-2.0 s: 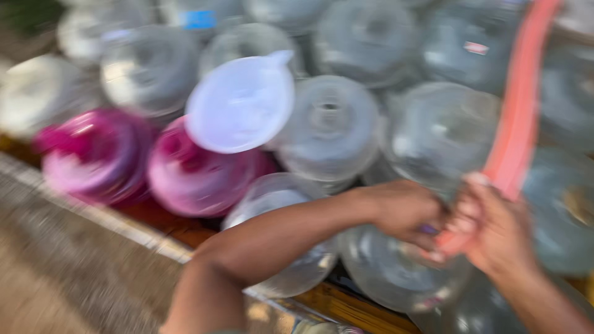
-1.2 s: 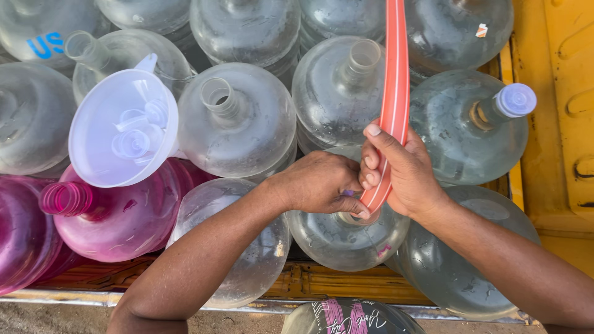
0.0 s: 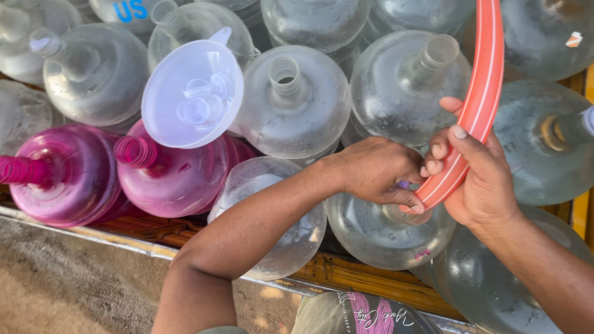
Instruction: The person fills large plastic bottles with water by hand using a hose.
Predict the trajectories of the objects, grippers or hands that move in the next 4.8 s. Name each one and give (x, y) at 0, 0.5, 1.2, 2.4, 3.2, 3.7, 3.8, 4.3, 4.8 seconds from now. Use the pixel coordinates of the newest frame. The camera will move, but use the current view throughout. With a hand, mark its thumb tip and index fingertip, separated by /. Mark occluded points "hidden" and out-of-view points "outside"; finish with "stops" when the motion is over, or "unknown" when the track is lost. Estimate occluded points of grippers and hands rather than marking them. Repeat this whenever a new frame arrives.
orange hose with white stripes: (482, 104) (479, 103) (485, 109) (495, 100) (501, 105) (493, 105) stops
small lavender bottle cap: (404, 185) (400, 186) (403, 162) (407, 189) (405, 183) (404, 191) stops
left hand: (416, 213)/(409, 188) (407, 217)/(421, 192) (413, 184)/(419, 160) (429, 220)/(415, 200) (410, 199)/(431, 185) (426, 218)/(422, 198) stops
right hand: (458, 131)/(448, 103) (459, 130)/(446, 111) (464, 122)/(451, 112) (475, 116)/(450, 119) (481, 115)/(461, 114) (474, 116)/(456, 114) (471, 116)/(455, 115) (470, 119)/(456, 116) (468, 122)/(455, 118)

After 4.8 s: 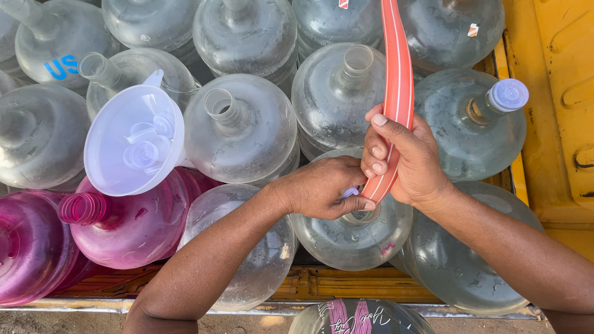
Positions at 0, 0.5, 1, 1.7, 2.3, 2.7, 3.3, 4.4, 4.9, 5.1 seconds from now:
right hand: (381, 119)/(372, 117) (381, 120)/(373, 117) (380, 121)/(374, 117) (380, 120)/(372, 118) (379, 120)/(372, 120) (389, 116)/(375, 109) (395, 108)/(378, 129) (380, 118)/(375, 136) stops

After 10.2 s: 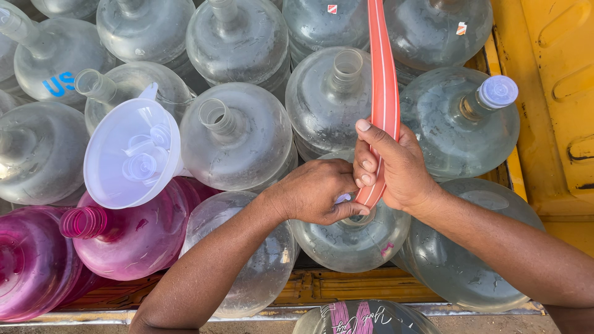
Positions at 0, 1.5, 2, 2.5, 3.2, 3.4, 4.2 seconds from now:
orange hose with white stripes: (385, 102) (387, 101) (386, 101) (386, 101) (387, 101) (388, 101) (385, 123)

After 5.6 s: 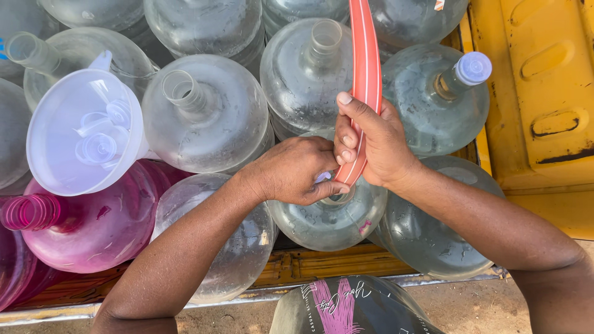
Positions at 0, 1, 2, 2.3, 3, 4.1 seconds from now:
orange hose with white stripes: (367, 88) (365, 70) (362, 56) (366, 72) (357, 90) (361, 84)
right hand: (346, 98)/(348, 111) (345, 99)/(347, 112) (337, 97)/(336, 107) (343, 89)/(340, 103) (342, 106)/(330, 84) (361, 94)/(340, 107)

